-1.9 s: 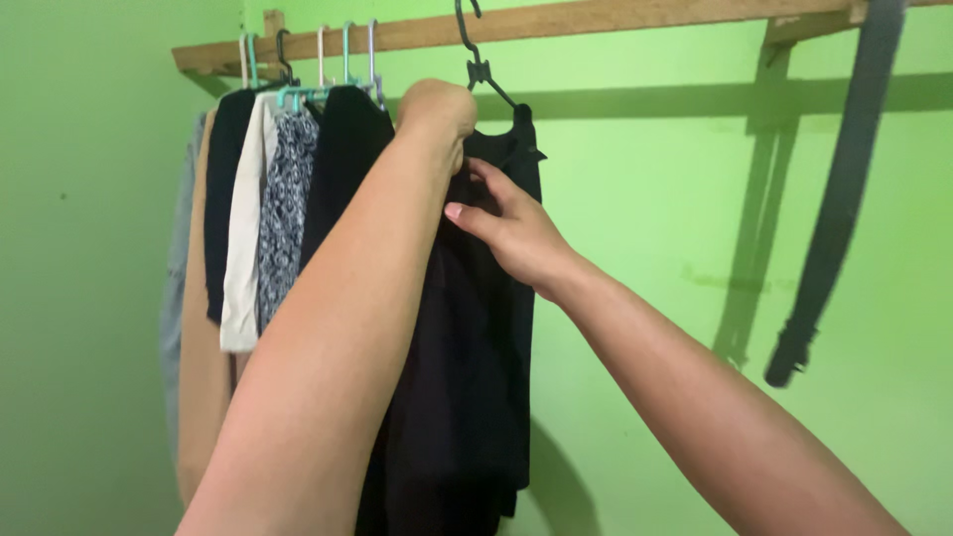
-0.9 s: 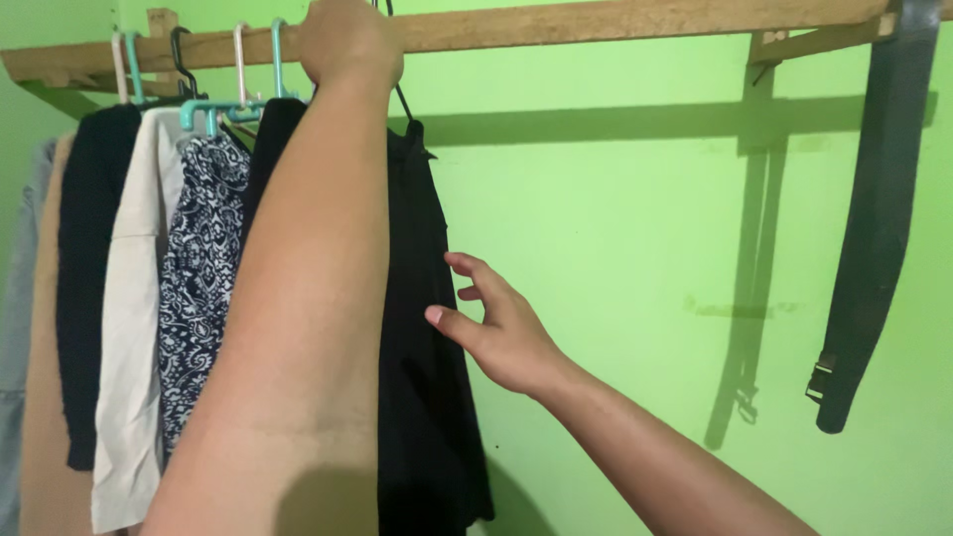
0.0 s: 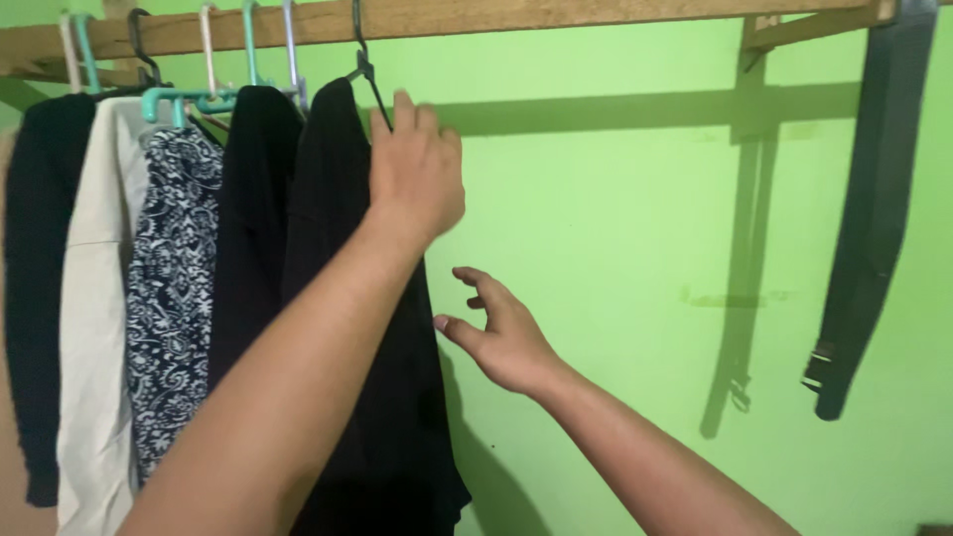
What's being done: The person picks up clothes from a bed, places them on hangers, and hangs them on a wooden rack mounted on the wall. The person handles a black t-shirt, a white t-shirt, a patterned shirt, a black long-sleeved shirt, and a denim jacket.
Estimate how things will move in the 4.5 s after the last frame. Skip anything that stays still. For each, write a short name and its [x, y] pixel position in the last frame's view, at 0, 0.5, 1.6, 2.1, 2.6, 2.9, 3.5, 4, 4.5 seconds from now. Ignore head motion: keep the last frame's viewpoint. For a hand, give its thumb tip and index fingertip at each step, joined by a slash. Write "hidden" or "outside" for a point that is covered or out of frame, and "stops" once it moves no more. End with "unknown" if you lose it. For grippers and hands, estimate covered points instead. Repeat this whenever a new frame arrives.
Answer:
left hand: [438, 170]/[432, 135] [468, 213]/[461, 175] unknown
right hand: [438, 322]/[460, 270] [503, 343]/[525, 282] unknown

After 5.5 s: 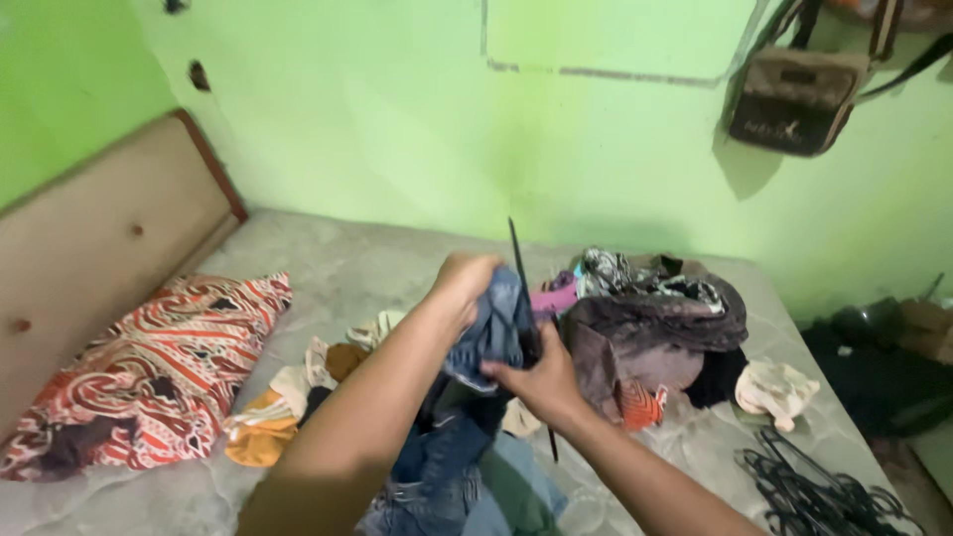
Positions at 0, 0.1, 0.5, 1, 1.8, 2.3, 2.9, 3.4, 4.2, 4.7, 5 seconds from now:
black plastic hanger: [532, 328] [536, 301] [613, 168] [570, 193] [732, 192] [623, 322] [663, 262] [661, 246] [714, 305] [710, 283] [740, 237]
blue denim jacket: [462, 409] [462, 399] [491, 397] [477, 309] [485, 339] [469, 337] [511, 349] [507, 332] [490, 350] [476, 325] [469, 307]
left hand: [500, 257]/[503, 266] [499, 222]/[500, 236] [590, 280]/[550, 179] outside [484, 23]/[472, 3] [457, 53]/[447, 36] [507, 94]/[495, 73] [514, 14]/outside [512, 82]/[533, 80] outside outside
right hand: [491, 359]/[518, 326] [494, 325]/[513, 295] [566, 163]/[595, 155] [497, 206]/[527, 187] [761, 185]/[713, 198] [662, 314]/[631, 338] [699, 245]/[680, 249] [707, 237]/[688, 247] [779, 319]/[749, 329] [766, 309]/[739, 312] [800, 251]/[774, 263]

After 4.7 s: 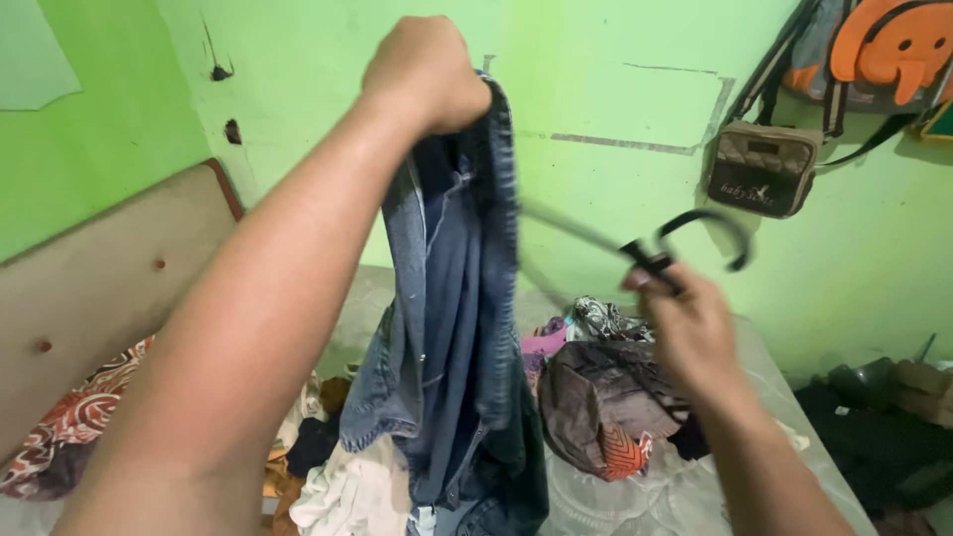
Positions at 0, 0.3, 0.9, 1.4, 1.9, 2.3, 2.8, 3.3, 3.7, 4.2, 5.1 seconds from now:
black plastic hanger: [608, 268] [623, 235] [570, 289] [560, 247] [570, 214] [541, 159] [493, 158] [516, 203] [531, 202] [510, 228] [550, 218]
blue denim jacket: [451, 320] [445, 304] [444, 335] [464, 353] [478, 326] [430, 323] [460, 318] [496, 355] [497, 353] [499, 358] [500, 364]
left hand: [452, 88]/[444, 80] [448, 89]/[427, 77] [447, 109]/[446, 101] [480, 201]/[503, 190] [533, 182]/[515, 163] [481, 128]/[472, 110] [460, 140]/[423, 126] [486, 206]/[463, 208] [497, 193]/[468, 204] [471, 174]/[452, 187] [479, 248]/[465, 251]
right hand: [643, 282]/[629, 288] [659, 241]/[647, 251] [595, 319]/[583, 326] [558, 238]/[555, 254] [609, 192]/[582, 195] [537, 319]/[526, 314] [634, 186]/[627, 199] [566, 247]/[558, 238] [623, 238]/[641, 214] [597, 255]/[616, 251] [636, 216]/[626, 213]

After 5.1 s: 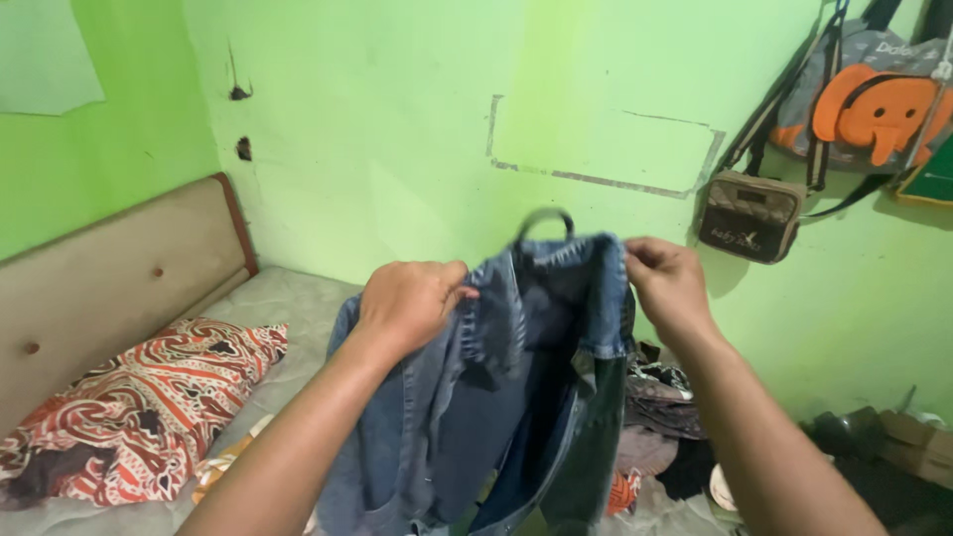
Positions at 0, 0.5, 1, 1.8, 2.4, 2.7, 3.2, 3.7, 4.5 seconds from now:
black plastic hanger: [533, 253] [522, 251] [506, 259] [477, 249] [483, 110] [478, 114] [483, 99] [475, 102] [498, 108]
blue denim jacket: [484, 395] [490, 393] [496, 400] [487, 389] [460, 283] [467, 293] [460, 301] [453, 306] [478, 307]
left hand: [465, 281]/[452, 284] [462, 259]/[447, 263] [488, 273]/[468, 249] [453, 187]/[449, 198] [397, 129]/[380, 113] [418, 176]/[358, 150] [450, 254]/[413, 233] [469, 287]/[452, 261] [452, 260]/[414, 252]
right hand: [613, 252]/[604, 250] [577, 294]/[590, 293] [574, 295]/[585, 291] [552, 299]/[567, 297] [562, 176]/[573, 178] [579, 159]/[597, 182] [577, 158]/[600, 188] [573, 162]/[593, 191] [583, 176]/[605, 208]

